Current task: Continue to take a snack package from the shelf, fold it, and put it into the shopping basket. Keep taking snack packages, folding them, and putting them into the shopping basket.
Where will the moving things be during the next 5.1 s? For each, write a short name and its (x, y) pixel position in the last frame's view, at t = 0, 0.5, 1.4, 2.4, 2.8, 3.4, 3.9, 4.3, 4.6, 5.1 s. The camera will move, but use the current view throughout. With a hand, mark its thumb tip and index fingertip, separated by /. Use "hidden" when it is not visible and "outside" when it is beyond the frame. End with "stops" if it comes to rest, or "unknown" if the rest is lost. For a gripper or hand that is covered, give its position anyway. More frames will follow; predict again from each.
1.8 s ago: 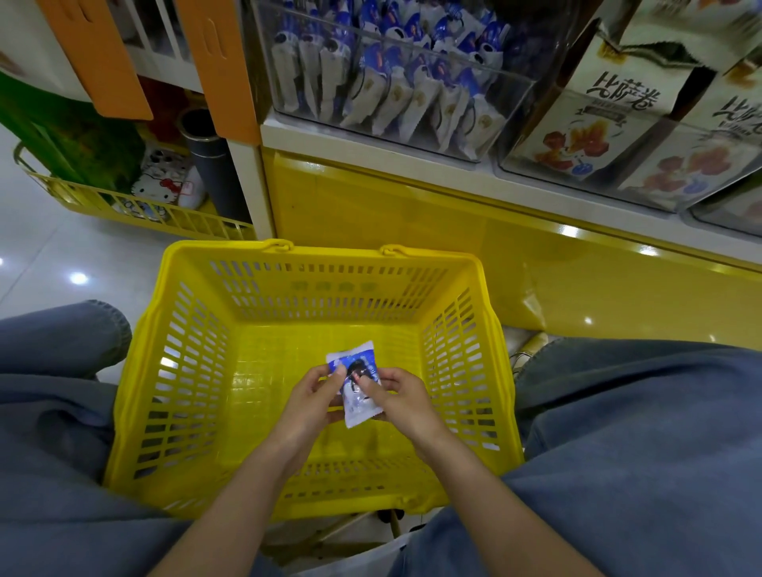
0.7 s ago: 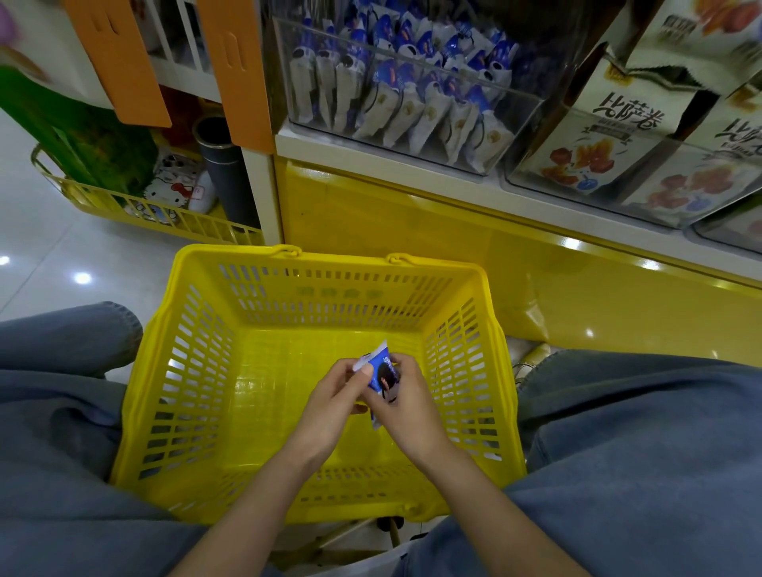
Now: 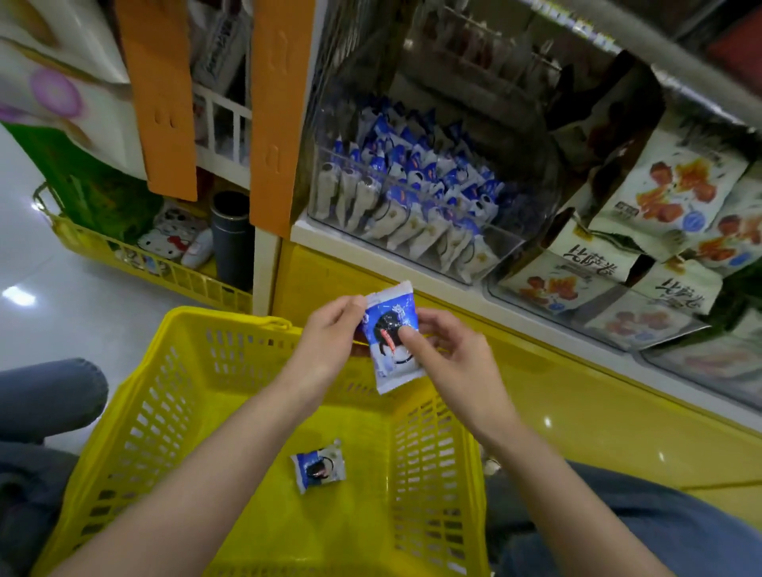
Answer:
blue and white snack packet: (392, 337) (391, 225) (379, 340) (354, 482) (349, 492) (345, 475) stops
left hand: (363, 295)/(384, 309) (346, 190)/(356, 179) (370, 309)/(371, 321) (358, 471)/(352, 460) (341, 488)/(348, 480) (392, 312)/(397, 283) (363, 200)/(366, 174) (362, 205)/(373, 175) (370, 207)/(383, 168) (390, 333)/(402, 332)
right hand: (395, 326)/(396, 313) (399, 221)/(402, 214) (395, 289)/(390, 313) (470, 419)/(454, 436) (465, 422)/(461, 443) (469, 348)/(463, 332) (408, 140)/(408, 127) (366, 137)/(387, 156) (382, 121)/(385, 126) (453, 298)/(456, 298)

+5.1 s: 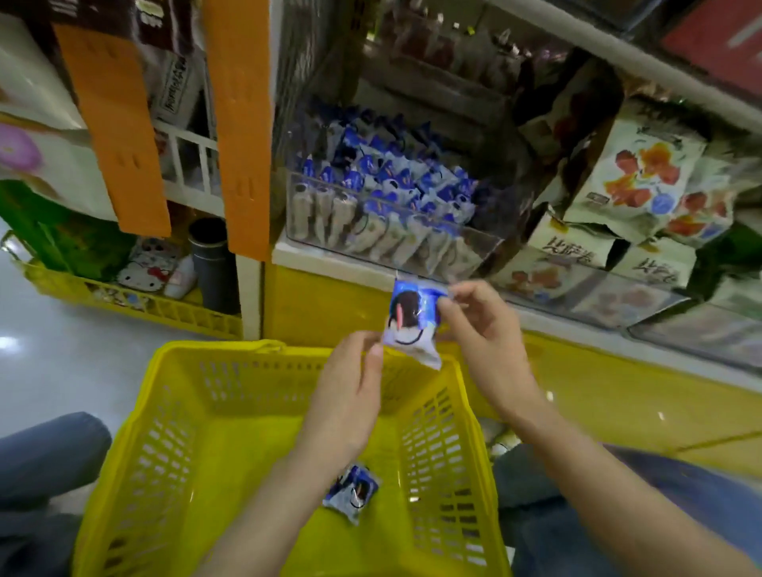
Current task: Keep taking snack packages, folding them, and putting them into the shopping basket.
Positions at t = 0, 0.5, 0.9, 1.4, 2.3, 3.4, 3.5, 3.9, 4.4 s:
blue and white snack packet: (414, 321) (384, 503) (370, 537) (380, 485) (360, 516) (351, 495) (350, 496) (354, 510) (344, 488)
left hand: (382, 342)/(394, 339) (389, 491)/(388, 476) (368, 479)/(370, 500) (371, 492)/(363, 488) (352, 478)/(349, 493) (352, 487)/(352, 475) (356, 487)/(351, 476) (359, 496)/(349, 488) (344, 470)/(347, 478)
right hand: (439, 300)/(442, 301) (404, 462)/(397, 489) (375, 484)/(373, 495) (409, 467)/(403, 475) (367, 490)/(369, 489) (361, 500)/(365, 470) (360, 501)/(365, 471) (378, 495)/(367, 472) (347, 511)/(353, 468)

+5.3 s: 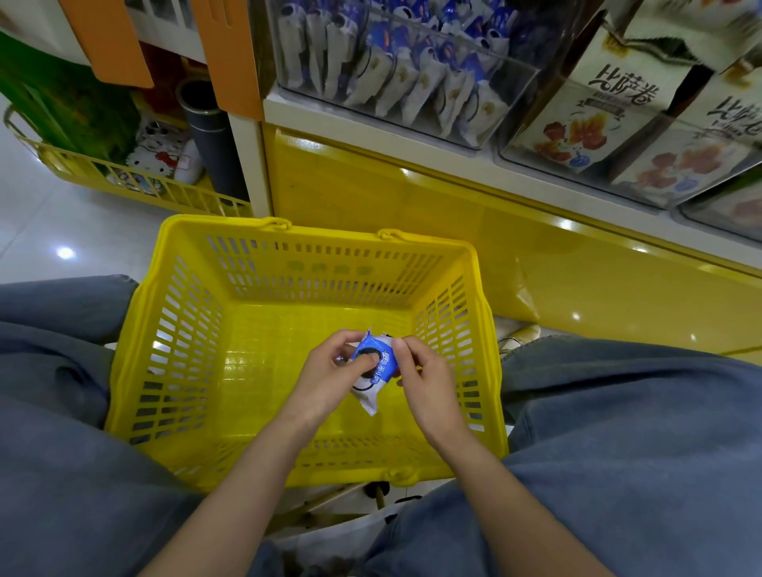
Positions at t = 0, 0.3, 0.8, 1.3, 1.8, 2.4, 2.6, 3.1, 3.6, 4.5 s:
blue and white snack packet: (373, 370) (372, 374) (394, 280) outside outside hidden hidden hidden hidden hidden
blue and white snack packet: hidden hidden hidden hidden hidden hidden hidden outside (388, 348) (390, 347)
left hand: (377, 348)/(376, 335) (377, 332)/(371, 352) (382, 228)/(382, 258) outside (326, 38)/outside (339, 47)/outside (336, 42)/outside (354, 78)/(362, 42) (376, 312)/(382, 314) (385, 355)/(384, 357)
right hand: (394, 339)/(386, 363) (383, 344)/(377, 344) (400, 284)/(402, 266) outside outside outside outside outside (398, 337)/(394, 335) (410, 333)/(411, 338)

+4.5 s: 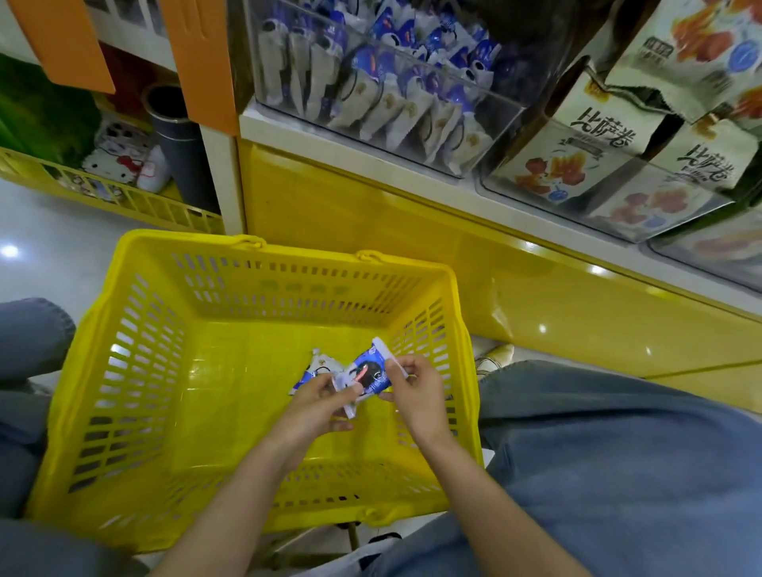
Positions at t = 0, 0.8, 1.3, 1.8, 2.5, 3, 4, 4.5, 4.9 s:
blue and white snack packet: (367, 374) (351, 386) (365, 373) (350, 363) (348, 376) (342, 386) (341, 370) (360, 377) (357, 381)
left hand: (362, 383)/(361, 384) (345, 362)/(350, 372) (356, 362)/(353, 357) (354, 354)/(362, 345) (353, 352)/(348, 360) (348, 363)/(336, 347) (345, 354)/(315, 326) (347, 357)/(351, 363) (354, 351)/(359, 356)
right hand: (388, 358)/(389, 363) (355, 373)/(357, 362) (386, 348)/(384, 352) (360, 362)/(362, 347) (363, 361)/(352, 365) (358, 384)/(355, 371) (347, 386)/(350, 363) (354, 374)/(381, 347) (361, 373)/(375, 337)

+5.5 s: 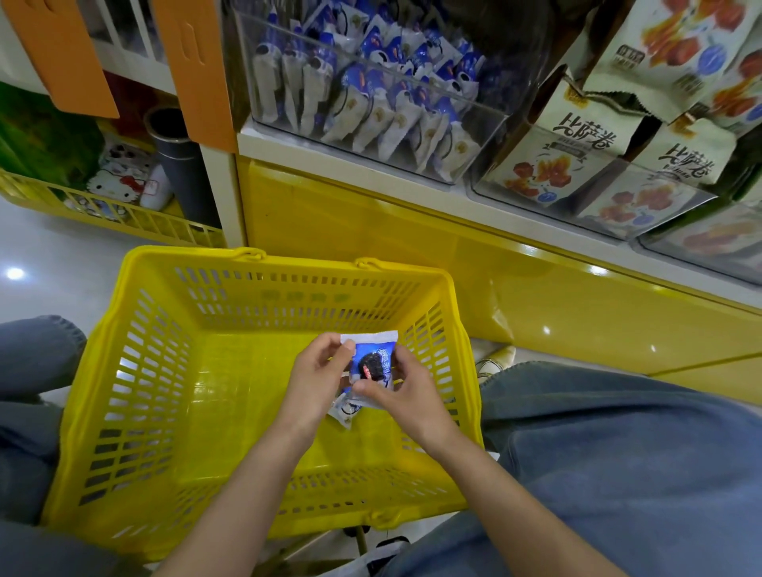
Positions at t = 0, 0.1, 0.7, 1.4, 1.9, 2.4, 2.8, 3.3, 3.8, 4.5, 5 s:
blue and white snack packet: (370, 366) (364, 363) (427, 247) outside (315, 13) (318, 21) hidden hidden hidden hidden hidden
blue and white snack packet: hidden hidden hidden hidden hidden hidden outside (392, 364) (366, 415) (350, 401) (336, 410)
left hand: (350, 340)/(355, 351) (341, 335)/(345, 348) (410, 233)/(401, 210) (327, 77)/(326, 50) (321, 67)/(329, 55) (329, 71)/(332, 53) (362, 128)/(373, 109) (380, 335)/(385, 335) (364, 385)/(368, 391) (338, 401)/(336, 398) (335, 398)/(339, 387)
right hand: (351, 382)/(365, 352) (351, 381)/(366, 349) (420, 259)/(429, 228) outside outside (358, 40)/(379, 59) outside (406, 353)/(407, 351) (368, 383)/(372, 386) (366, 399)/(367, 396) (336, 410)/(351, 394)

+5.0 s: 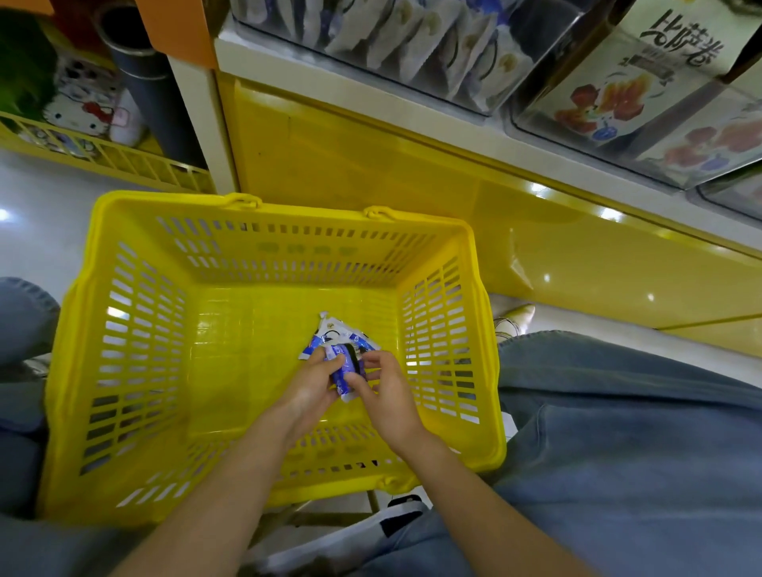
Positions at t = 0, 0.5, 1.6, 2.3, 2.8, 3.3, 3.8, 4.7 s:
blue and white snack packet: (345, 369) (342, 364) (355, 363) (351, 361) (361, 347) (367, 343) (375, 324) (352, 40)
left hand: (344, 357)/(347, 345) (332, 344)/(339, 336) (356, 340)/(353, 341) (351, 367)/(353, 354) (354, 360)/(357, 330) (362, 332)/(353, 312) (370, 309)/(368, 302) (348, 37)/outside
right hand: (346, 370)/(360, 353) (351, 360)/(362, 341) (371, 347)/(371, 341) (362, 357)/(366, 348) (381, 340)/(365, 338) (379, 343)/(383, 329) (400, 329)/(398, 331) outside

